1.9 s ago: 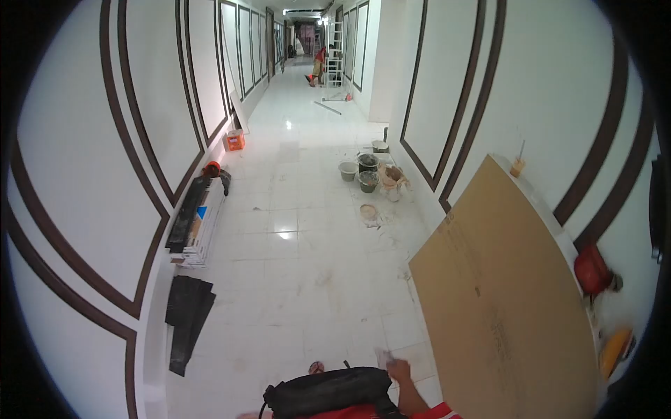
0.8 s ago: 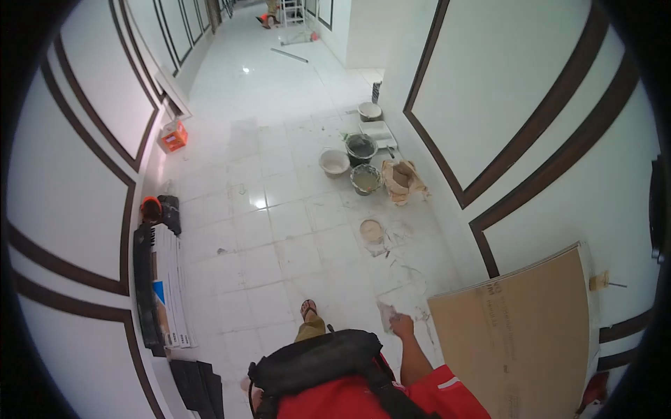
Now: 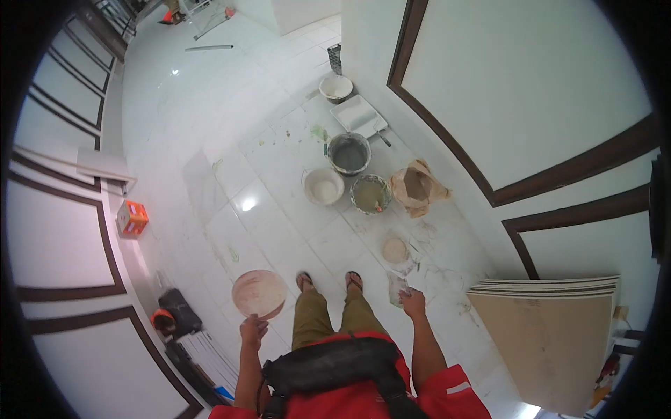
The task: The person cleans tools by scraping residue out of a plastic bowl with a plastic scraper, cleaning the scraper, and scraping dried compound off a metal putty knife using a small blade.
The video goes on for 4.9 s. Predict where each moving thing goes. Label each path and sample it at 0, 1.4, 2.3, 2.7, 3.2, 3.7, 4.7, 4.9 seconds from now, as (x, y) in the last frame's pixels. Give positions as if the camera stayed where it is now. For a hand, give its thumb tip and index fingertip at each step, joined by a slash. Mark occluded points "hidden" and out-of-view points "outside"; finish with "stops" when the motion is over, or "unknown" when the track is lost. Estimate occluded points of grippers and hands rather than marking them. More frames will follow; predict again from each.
pink plastic bowl: (259, 294) (334, 226) (341, 224) (340, 225) (345, 224) stops
compound-crusted metal putty knife: (397, 288) (366, 232) (367, 237) (366, 238) (370, 229) (357, 255) stops
left hand: (255, 314)/(258, 316) (321, 225)/(318, 220) (327, 223)/(327, 219) (328, 224)/(328, 218) (334, 223)/(333, 219) (331, 221)/(331, 221) (335, 227)/(337, 220) (335, 227)/(337, 220)
right hand: (400, 291)/(404, 292) (370, 241)/(377, 237) (371, 244)/(375, 247) (369, 243)/(372, 244) (374, 237)/(377, 236) (360, 262)/(363, 262) (372, 247)/(375, 247) (372, 245)/(375, 245)

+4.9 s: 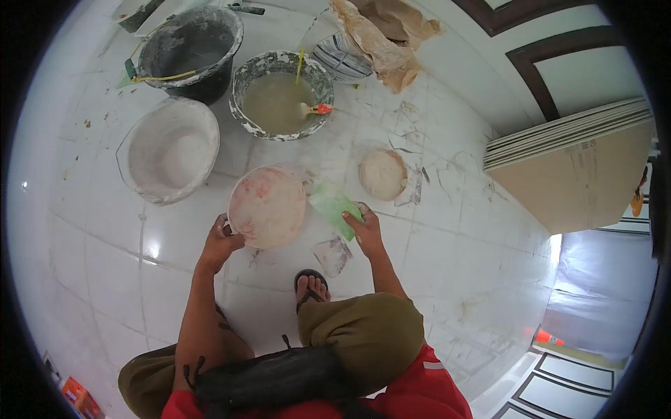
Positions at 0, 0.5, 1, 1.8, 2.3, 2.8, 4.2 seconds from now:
pink plastic bowl: (267, 207) (274, 210) (270, 211) (278, 225) (282, 238) (290, 254) (256, 220)
green plastic scraper: (334, 207) (302, 210) (300, 213) (286, 220) (280, 240) (282, 260) (181, 156)
left hand: (243, 238)/(236, 217) (254, 242)/(244, 212) (250, 241)/(242, 212) (253, 244)/(252, 221) (258, 254)/(257, 234) (263, 263)/(260, 241) (237, 244)/(229, 227)
right hand: (347, 214)/(348, 207) (313, 217)/(313, 205) (310, 219)/(311, 211) (304, 222)/(299, 216) (301, 237)/(290, 233) (304, 259)/(293, 254) (202, 156)/(193, 144)

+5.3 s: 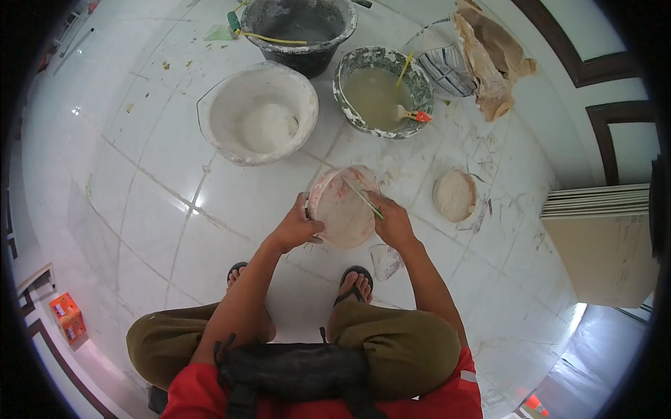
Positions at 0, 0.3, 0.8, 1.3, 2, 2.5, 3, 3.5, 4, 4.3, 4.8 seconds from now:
pink plastic bowl: (344, 206) (354, 203) (357, 203) (363, 203) (364, 209) (370, 215) (365, 218) (354, 242) stops
green plastic scraper: (363, 198) (369, 198) (386, 200) (384, 195) (383, 218) (399, 214) (391, 222) (369, 234) (363, 239) (360, 240) (357, 243)
left hand: (327, 227)/(317, 200) (337, 214)/(321, 191) (335, 204)/(324, 182) (341, 207)/(340, 170) (335, 218)/(347, 181) (340, 221)/(355, 186) (334, 214)/(343, 183) (330, 228)/(348, 202) (330, 233)/(349, 208) stops
right hand: (376, 212)/(367, 193) (384, 210)/(374, 191) (391, 212)/(387, 194) (389, 201)/(389, 189) (388, 227)/(385, 214) (403, 222)/(403, 212) (397, 230)/(396, 221) (384, 239)/(379, 230) (380, 245)/(373, 236) (377, 242)/(371, 235) (374, 242)/(366, 235)

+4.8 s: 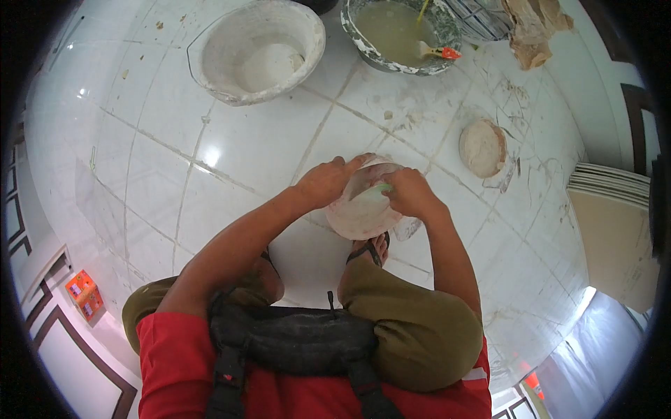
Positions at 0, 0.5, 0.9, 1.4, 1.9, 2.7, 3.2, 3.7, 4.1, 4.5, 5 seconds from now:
pink plastic bowl: (366, 197) (367, 197) (361, 199) (363, 200) (367, 199) (391, 170) (392, 169) (393, 174) (394, 175) (402, 185) (402, 188)
green plastic scraper: (372, 194) (379, 196) (371, 186) (366, 191) (362, 210) (418, 177) (415, 185) (398, 206) (417, 192) (419, 205) (385, 224)
left hand: (343, 184)/(367, 155) (342, 184)/(362, 156) (336, 187)/(355, 154) (342, 190)/(362, 156) (340, 189)/(362, 155) (375, 182)/(361, 154) (383, 182)/(371, 154) (379, 195)/(369, 161) (374, 199)/(368, 169) (374, 209)/(376, 175) (371, 203)/(379, 175)
right hand: (392, 193)/(383, 185) (393, 203)/(388, 195) (386, 190)/(382, 182) (382, 197)/(374, 186) (378, 213)/(373, 203) (423, 188)/(432, 168) (420, 191)/(424, 175) (404, 211)/(410, 194) (423, 201)/(432, 186) (422, 211)/(430, 196) (391, 231)/(396, 216)

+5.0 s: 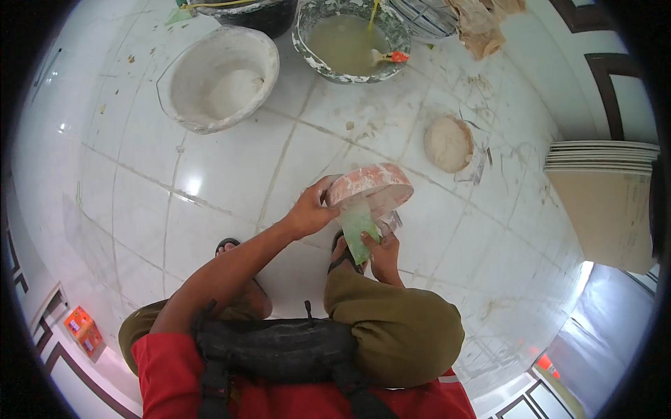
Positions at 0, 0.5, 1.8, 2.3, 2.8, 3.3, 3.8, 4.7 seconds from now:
pink plastic bowl: (369, 193) (367, 182) (325, 169) stops
green plastic scraper: (359, 229) (371, 209) (266, 83) (283, 96) (198, 84) (197, 111) (198, 127) (195, 117)
compound-crusted metal putty knife: (391, 222) (391, 222) (391, 222) (391, 222) (377, 225) (251, 92) (205, 96) (199, 83)
left hand: (339, 211)/(345, 183) (335, 202)/(341, 173) (186, 114)/(214, 116) (270, 96)/(284, 97) (187, 93)/(197, 79) (190, 120)/(196, 116) (194, 137)/(202, 131) (186, 129)/(195, 121)
right hand: (365, 236)/(368, 221) (377, 218)/(382, 205) (278, 88)/(276, 72) (301, 84)/(301, 87) (381, 232)/(404, 217) (299, 113)/(284, 83) (227, 99)/(219, 81) (227, 88)/(210, 67)

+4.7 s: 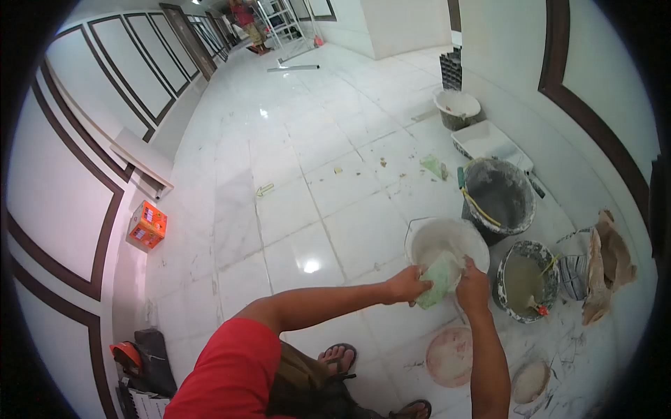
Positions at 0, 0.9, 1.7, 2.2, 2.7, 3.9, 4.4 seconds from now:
green plastic scraper: (438, 279) (439, 273) (441, 276) (440, 265) (444, 263) (447, 279) (442, 280)
compound-crusted metal putty knife: (459, 266) (448, 284) (480, 266) (477, 265) (483, 263) (477, 266) (473, 268)
left hand: (432, 282)/(433, 278) (438, 277)/(437, 270) (435, 278)/(432, 277) (425, 279)/(428, 262) (438, 269)/(438, 260) (420, 297)/(449, 287) (415, 297)/(444, 289)
right hand: (462, 277)/(462, 256) (455, 295)/(451, 276) (477, 272)/(481, 261) (478, 271)/(478, 266) (481, 273)/(484, 266) (474, 274)/(475, 263) (472, 279)/(476, 268)

